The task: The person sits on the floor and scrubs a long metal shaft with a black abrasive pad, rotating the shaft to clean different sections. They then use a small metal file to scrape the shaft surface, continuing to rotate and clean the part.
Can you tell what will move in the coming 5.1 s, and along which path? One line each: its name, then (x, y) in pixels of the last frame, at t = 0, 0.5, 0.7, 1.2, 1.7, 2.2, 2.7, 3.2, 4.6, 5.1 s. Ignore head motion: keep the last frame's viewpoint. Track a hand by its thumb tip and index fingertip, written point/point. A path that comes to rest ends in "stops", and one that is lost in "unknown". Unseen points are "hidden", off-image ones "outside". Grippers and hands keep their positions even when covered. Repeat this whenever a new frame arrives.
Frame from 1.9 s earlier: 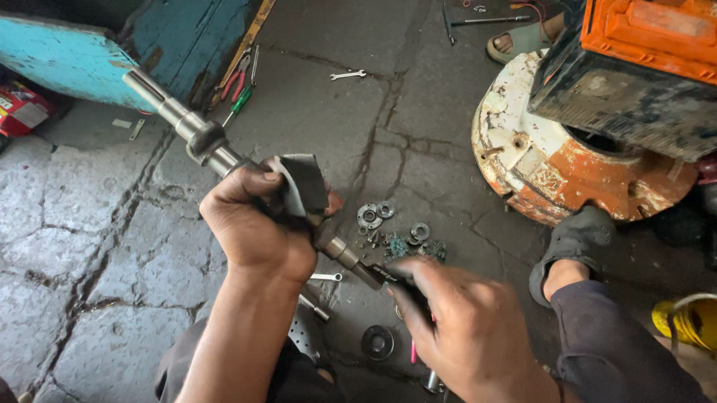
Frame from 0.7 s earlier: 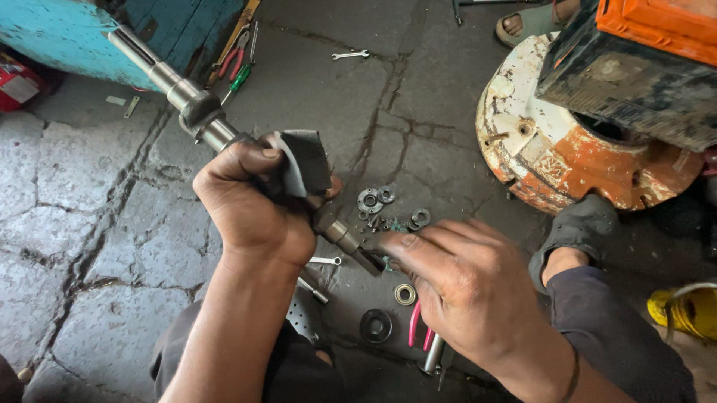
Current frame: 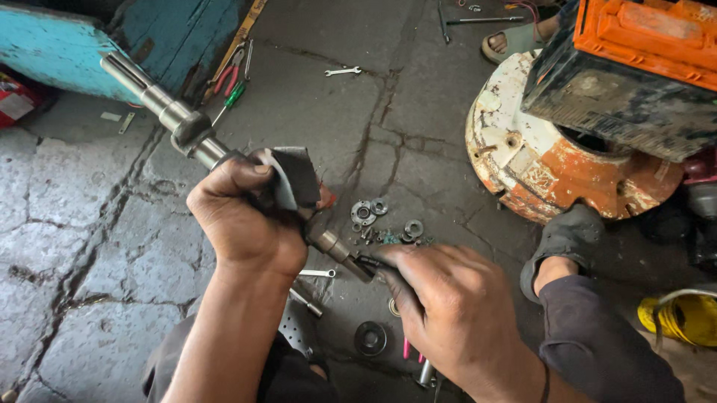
long steel crankshaft: (242, 175) (228, 172) (230, 170) (218, 166) (238, 178) (237, 176) (237, 177) (242, 176) (252, 175) (238, 170)
folded black sandpaper: (294, 178) (282, 179) (289, 177) (289, 177) (254, 178) (254, 177) (257, 179) (266, 178) (277, 176) (266, 171)
flat black scraper blade with white lettering: (383, 270) (394, 275) (399, 277) (408, 281) (426, 294) (422, 298) (463, 320) (459, 286) (427, 284) (407, 279)
left hand: (254, 171)/(267, 165) (242, 170)/(255, 163) (246, 169)/(258, 165) (243, 171)/(254, 165) (212, 168)/(241, 170) (216, 168)/(239, 169) (216, 169)/(246, 181) (226, 171)/(255, 174) (239, 169)/(264, 168) (226, 165)/(253, 162)
right hand: (391, 282)/(383, 256) (418, 288)/(394, 261) (409, 281)/(392, 254) (415, 299)/(403, 269) (430, 303)/(413, 265) (429, 316)/(413, 273) (441, 278)/(433, 282) (426, 294)/(414, 289) (422, 293)/(421, 258) (405, 292)/(400, 255)

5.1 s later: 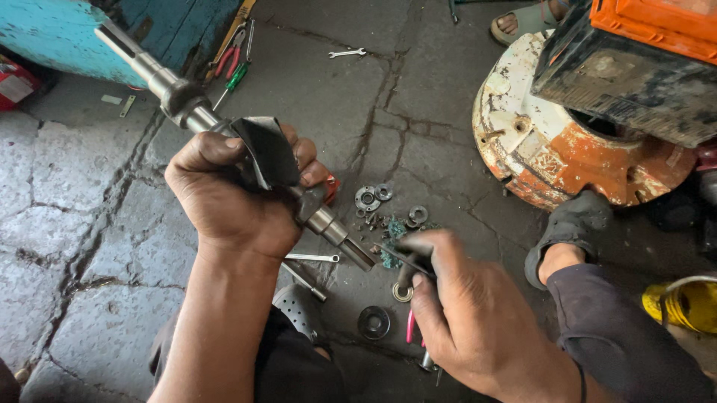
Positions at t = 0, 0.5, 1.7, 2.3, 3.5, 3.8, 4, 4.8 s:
long steel crankshaft: (239, 150) (207, 141) (212, 136) (208, 141) (209, 147) (189, 148) (203, 139) (210, 142)
folded black sandpaper: (268, 151) (250, 143) (288, 147) (279, 145) (272, 149) (249, 140) (267, 144) (277, 141)
flat black scraper blade with white lettering: (412, 264) (393, 255) (394, 243) (392, 237) stops
left hand: (226, 144)/(254, 142) (206, 137)/(222, 138) (233, 143)/(243, 131) (225, 143)/(234, 134) (231, 143)/(251, 130) (211, 140)/(236, 122) (220, 141)/(240, 127) (229, 136)/(243, 132)
right hand: (410, 278)/(405, 240) (414, 283)/(401, 240) (407, 269)/(406, 233) (406, 266)/(405, 229) (402, 262)/(400, 225) (404, 261)/(400, 222) (400, 262)/(396, 222) (410, 261)/(405, 226)

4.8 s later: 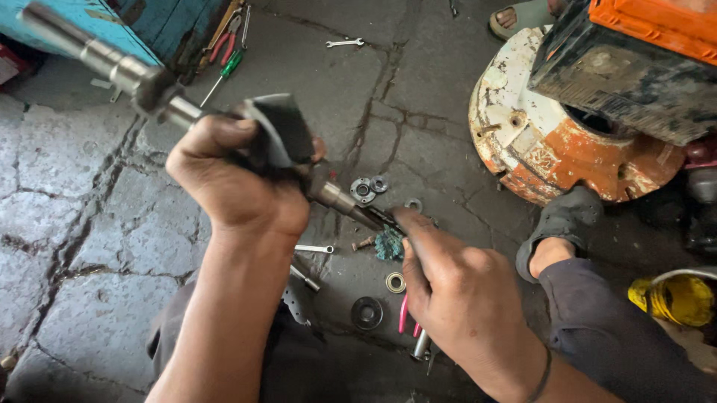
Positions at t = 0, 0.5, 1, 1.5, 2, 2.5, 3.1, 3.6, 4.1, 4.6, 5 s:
long steel crankshaft: (213, 128) (206, 126) (239, 132) (222, 122) (219, 132) (230, 134) (239, 136) (244, 138) (229, 133) (218, 125) (221, 124)
folded black sandpaper: (280, 129) (269, 125) (283, 134) (285, 129) (262, 128) (259, 134) (261, 139) (272, 142) (258, 136) (264, 136) (267, 136)
flat black scraper blade with white lettering: (392, 226) (404, 229) (394, 240) (406, 240) (448, 262) (449, 253) (459, 277) (437, 258) (399, 260) stops
left hand: (232, 122)/(246, 119) (231, 125)/(250, 115) (239, 130)/(260, 130) (234, 120)/(251, 119) (215, 124)/(246, 114) (218, 128)/(249, 121) (222, 129)/(249, 133) (232, 135)/(262, 131) (218, 130)/(248, 122) (222, 133)/(238, 129) (224, 129)/(255, 120)
right hand: (411, 253)/(407, 218) (412, 251)/(409, 214) (411, 264)/(397, 226) (431, 262)/(404, 225) (448, 260)/(418, 256) (441, 263)/(431, 247) (414, 287)/(428, 296) (422, 263)/(425, 232) (396, 268)/(393, 238) (395, 262)/(403, 241) (393, 261)/(406, 243)

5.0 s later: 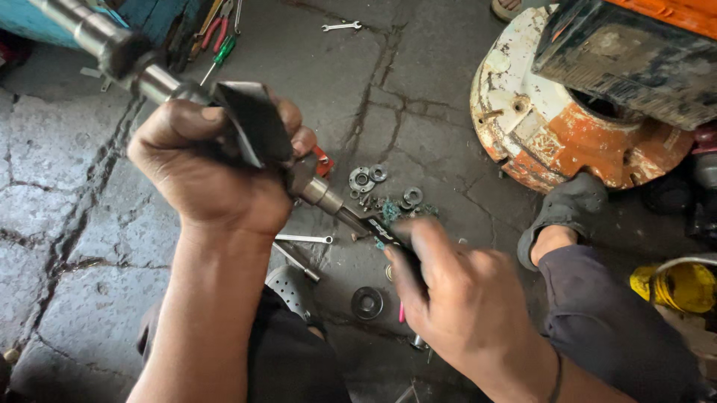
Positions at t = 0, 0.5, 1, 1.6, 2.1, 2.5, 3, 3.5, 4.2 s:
long steel crankshaft: (202, 110) (204, 119) (214, 119) (217, 121) (222, 123) (218, 126) (231, 128) (227, 125) (236, 129)
folded black sandpaper: (253, 123) (256, 131) (267, 128) (272, 129) (276, 134) (267, 131) (272, 135) (274, 133) (286, 137)
flat black scraper blade with white lettering: (399, 249) (400, 257) (398, 248) (405, 249) (407, 255) (408, 252) (391, 250) (412, 260) (402, 251)
left hand: (206, 115)/(240, 106) (210, 120)/(244, 100) (218, 121)/(237, 111) (226, 120)/(246, 111) (228, 118)/(254, 105) (227, 119)/(248, 112) (223, 125)/(248, 121) (228, 123)/(245, 124) (235, 126)/(262, 121)

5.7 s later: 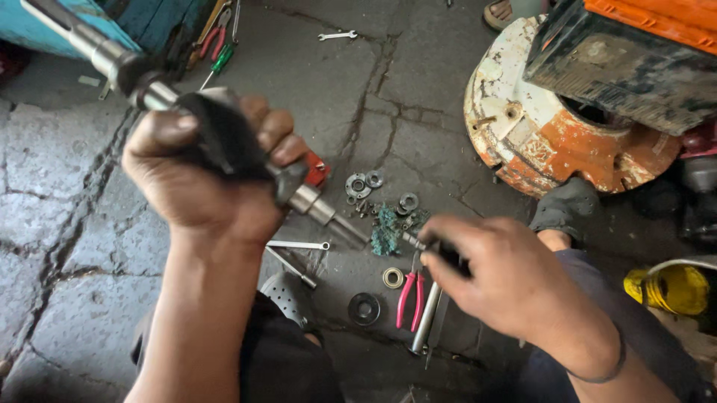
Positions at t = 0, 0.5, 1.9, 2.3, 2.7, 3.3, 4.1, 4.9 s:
long steel crankshaft: (202, 128) (203, 124) (225, 129) (222, 128) (218, 132) (219, 129) (205, 122) (218, 123)
folded black sandpaper: (224, 134) (228, 128) (286, 134) (281, 131) (277, 135) (275, 135) (239, 127) (272, 133)
flat black scraper blade with white lettering: (439, 251) (416, 271) (395, 250) (398, 249) (403, 250) (409, 258) (430, 266) (398, 263)
left hand: (182, 112)/(221, 109) (182, 115)/(221, 112) (231, 123)/(250, 116) (233, 119)/(247, 114) (234, 122)/(246, 119) (230, 126)/(246, 124) (192, 121)/(232, 110) (222, 126)/(246, 122)
right hand: (420, 261)/(425, 240) (400, 278)/(413, 255) (386, 250)/(406, 241) (383, 249)/(405, 235) (388, 260)/(402, 241) (381, 264)/(390, 248) (407, 273)/(417, 259) (378, 260)/(390, 249)

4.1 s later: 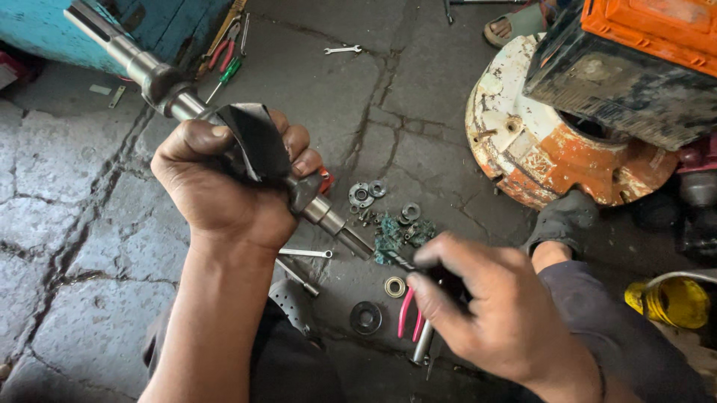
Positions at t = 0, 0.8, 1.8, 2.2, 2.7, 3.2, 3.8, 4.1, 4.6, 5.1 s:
long steel crankshaft: (224, 137) (236, 137) (228, 141) (235, 144) (244, 141) (226, 142) (291, 135) (472, 246) (515, 265) (658, 154)
folded black sandpaper: (255, 141) (286, 147) (280, 148) (290, 153) (296, 154) (258, 149) (368, 212) (476, 321) hidden hidden
flat black scraper blade with white lettering: (435, 276) (404, 273) (408, 266) (414, 270) (416, 281) (458, 252) (530, 211) (537, 212) hidden hidden
left hand: (212, 136)/(249, 126) (239, 140)/(262, 137) (240, 136)/(268, 132) (248, 142)/(271, 135) (251, 144)/(269, 136) (213, 137)/(243, 140) (344, 191)/(351, 177) (467, 316)/(454, 300) (461, 320)/(480, 282) (411, 258)/(419, 233)
right hand: (412, 282)/(422, 269) (384, 270)/(396, 259) (392, 268)/(408, 260) (398, 276)/(411, 262) (396, 279)/(404, 262) (441, 262)/(446, 239) (495, 228)/(480, 193) (476, 264)/(465, 230) (544, 269)/(518, 243) (656, 128)/(660, 133)

